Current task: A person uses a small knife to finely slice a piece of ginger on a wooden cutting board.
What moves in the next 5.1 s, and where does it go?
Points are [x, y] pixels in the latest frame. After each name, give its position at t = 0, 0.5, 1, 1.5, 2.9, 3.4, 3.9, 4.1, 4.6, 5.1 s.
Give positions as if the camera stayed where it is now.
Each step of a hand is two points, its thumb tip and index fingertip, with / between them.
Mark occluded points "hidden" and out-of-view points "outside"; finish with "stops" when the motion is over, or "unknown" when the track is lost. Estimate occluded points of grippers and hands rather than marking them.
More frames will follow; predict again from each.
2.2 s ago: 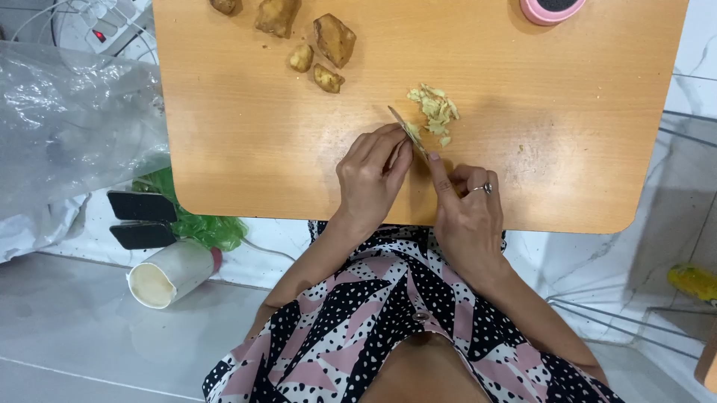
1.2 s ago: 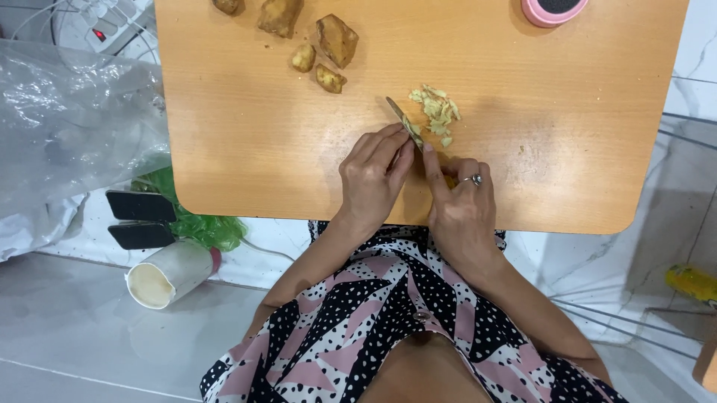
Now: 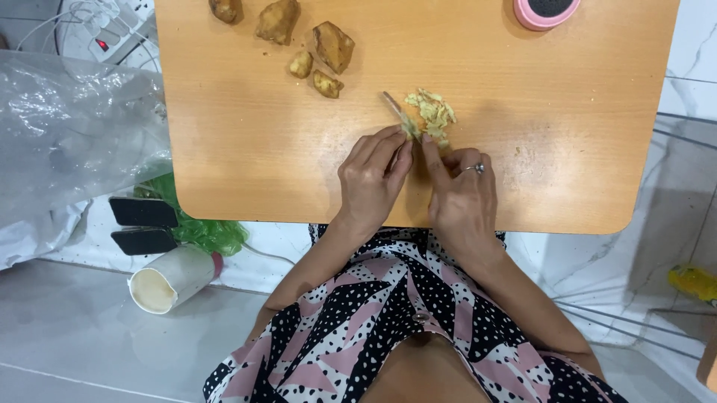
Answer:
small knife with yellow handle: [411, 125] [414, 125] [410, 129] [408, 132] [413, 137] [411, 132] [401, 114] [410, 126] [409, 117] [416, 128]
right hand: [444, 169]/[423, 136] [442, 160]/[432, 140] [443, 163]/[423, 144] [445, 171]/[418, 151] [448, 178]/[422, 156] [445, 175]/[418, 151] [432, 158]/[406, 133] [439, 171]/[414, 144] [440, 157]/[417, 134] [443, 167]/[429, 147]

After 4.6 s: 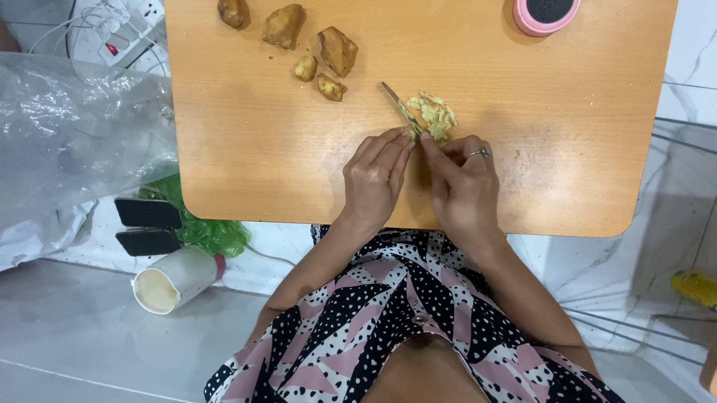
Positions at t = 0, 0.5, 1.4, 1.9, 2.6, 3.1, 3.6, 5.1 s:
small knife with yellow handle: [411, 121] [418, 132] [413, 141] [414, 133] [405, 124] stops
right hand: [442, 161]/[419, 138] [445, 170]/[431, 151] [448, 180]/[423, 158] [446, 173]/[423, 150] [441, 168]/[414, 141] stops

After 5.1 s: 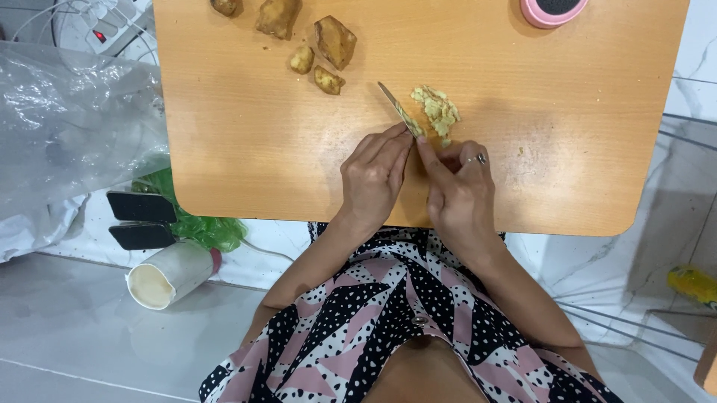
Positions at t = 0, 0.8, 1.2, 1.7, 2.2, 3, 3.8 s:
small knife with yellow handle: [408, 121] [408, 119] [409, 118] [413, 124] [414, 117] [422, 131] [418, 142]
right hand: [440, 162]/[417, 139] [442, 168]/[417, 139] [442, 164]/[416, 135] [445, 170]/[420, 141] [439, 159]/[423, 133] [445, 173]/[436, 150] [440, 181]/[428, 157]

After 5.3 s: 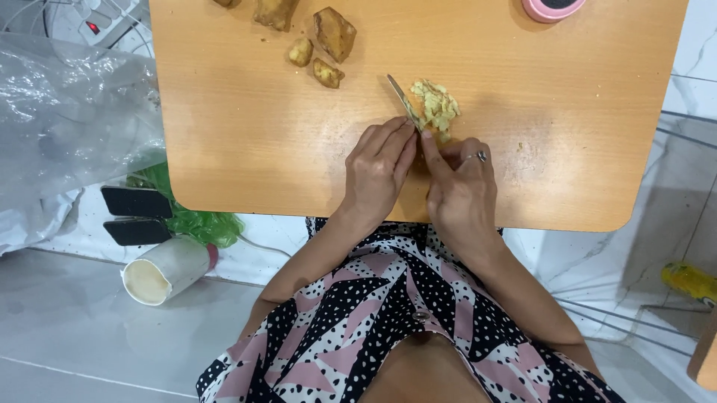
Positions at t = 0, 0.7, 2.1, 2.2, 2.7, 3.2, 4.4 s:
small knife with yellow handle: [414, 116] [415, 112] [423, 135] [424, 139] [423, 141] [413, 120] [416, 115]
right hand: [440, 161]/[421, 134] [446, 160]/[423, 129] [442, 175]/[431, 150] [443, 180]/[432, 153] [443, 183]/[432, 159] [439, 163]/[420, 136] [442, 166]/[423, 134]

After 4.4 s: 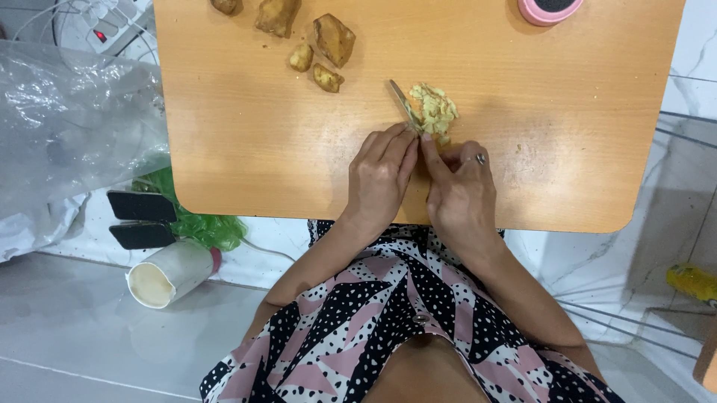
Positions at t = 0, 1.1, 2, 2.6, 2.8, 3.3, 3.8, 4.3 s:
small knife with yellow handle: [414, 119] [425, 129] [415, 132] [416, 133] [416, 132] [414, 127] [411, 122] [423, 128]
right hand: [441, 169]/[421, 138] [449, 174]/[439, 147] [436, 176]/[421, 152] [438, 181]/[423, 153] [435, 181]/[423, 152] [437, 174]/[422, 146] [443, 166]/[421, 137] [453, 168]/[439, 143]

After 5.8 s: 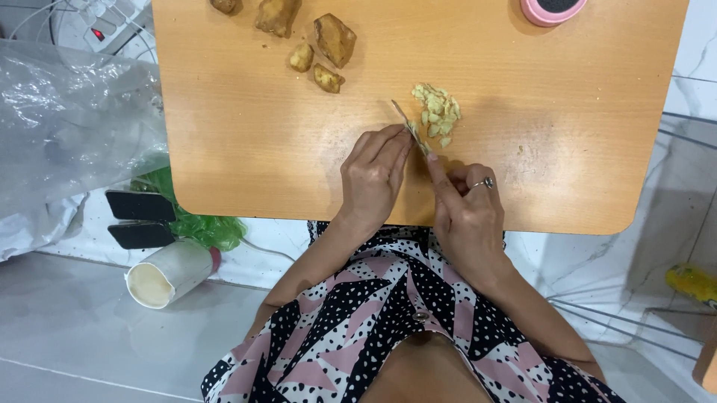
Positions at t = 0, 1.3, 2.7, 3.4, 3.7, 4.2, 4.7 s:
small knife with yellow handle: [418, 138] [414, 135] [418, 125] [421, 150] [417, 145] [408, 122] [409, 124]
right hand: [444, 181]/[425, 156] [446, 181]/[423, 154] [445, 171]/[434, 141] [445, 190]/[431, 164] [443, 187]/[425, 162] [434, 168]/[412, 140] [435, 168]/[415, 140]

